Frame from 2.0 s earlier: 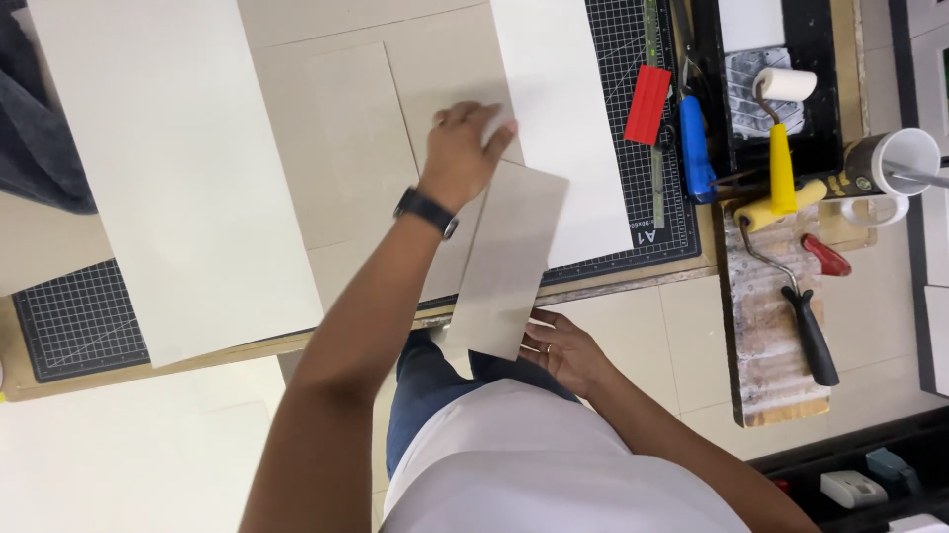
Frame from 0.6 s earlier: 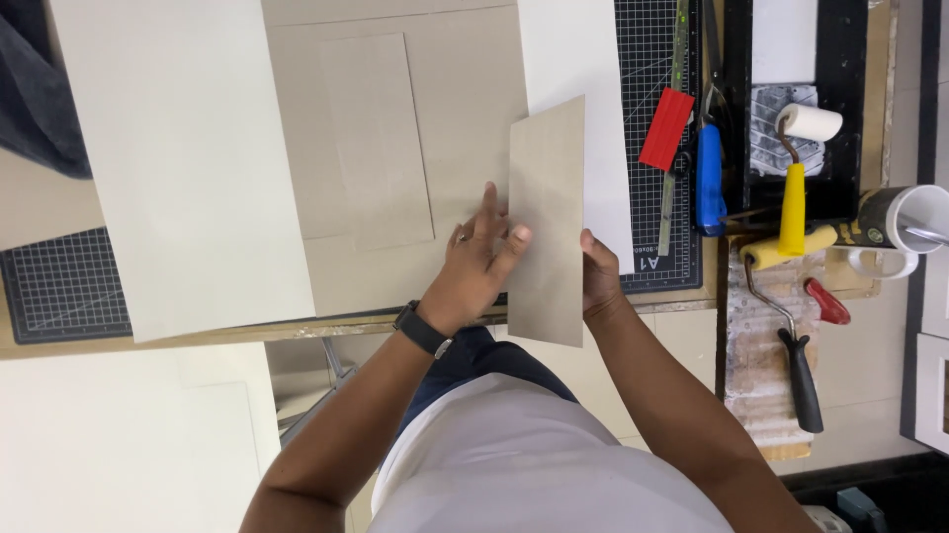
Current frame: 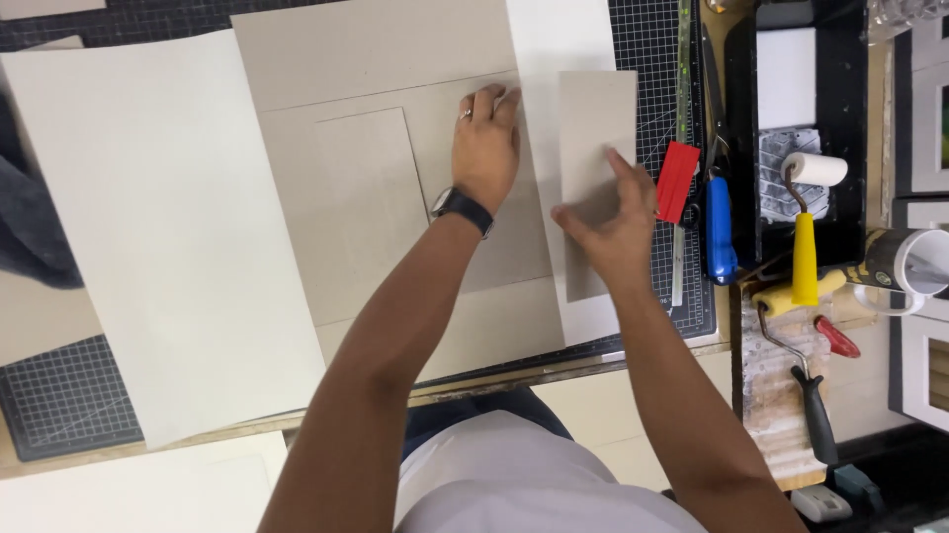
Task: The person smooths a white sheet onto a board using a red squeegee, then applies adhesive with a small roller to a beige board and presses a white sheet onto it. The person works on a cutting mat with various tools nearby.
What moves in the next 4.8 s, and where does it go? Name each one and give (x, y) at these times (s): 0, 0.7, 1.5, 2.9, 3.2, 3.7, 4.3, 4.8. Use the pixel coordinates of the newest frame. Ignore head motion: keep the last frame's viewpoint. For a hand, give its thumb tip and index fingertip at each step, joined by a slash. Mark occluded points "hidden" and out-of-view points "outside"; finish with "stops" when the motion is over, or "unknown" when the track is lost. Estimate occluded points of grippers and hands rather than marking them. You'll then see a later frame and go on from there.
narrow beige cardboard panel: (599, 184) (574, 156) (574, 156) (573, 163) (574, 162) (575, 159) (575, 171) (571, 159)
left hand: (503, 126)/(513, 89) (511, 121)/(521, 86) (511, 123)/(521, 88) (542, 172)/(520, 91) (541, 174)/(519, 89) (542, 175)/(519, 92) (542, 178)/(520, 95) (531, 167)/(528, 130)
right hand: (557, 210)/(612, 151) (535, 186)/(573, 129) (535, 188)/(572, 131) (537, 200)/(575, 136) (539, 203)/(574, 138) (540, 205)/(571, 139) (531, 84)/(523, 66) (572, 139)/(606, 97)

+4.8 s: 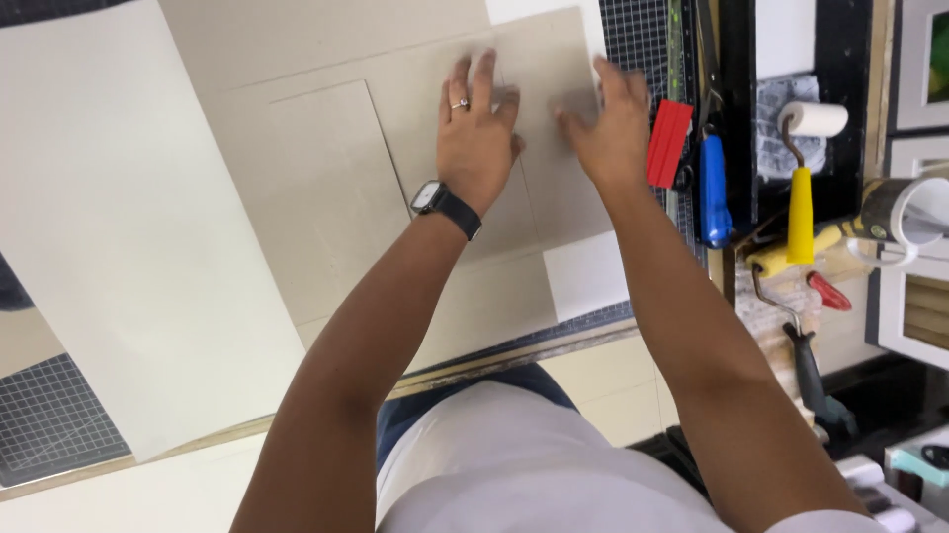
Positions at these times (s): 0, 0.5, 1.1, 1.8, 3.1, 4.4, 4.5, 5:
left hand: (516, 140)/(510, 101) (536, 216)/(524, 125) (543, 217)/(520, 140) (547, 192)/(531, 127) (542, 241)/(528, 140) (553, 247)/(534, 144) (550, 247)/(533, 143) (543, 175)/(521, 78)
right hand: (558, 108)/(593, 59) (545, 183)/(603, 129) (532, 183)/(601, 128) (536, 182)/(601, 128) (545, 195)/(605, 149) (570, 112)/(597, 74) (565, 79)/(576, 33) (555, 56)/(564, 19)

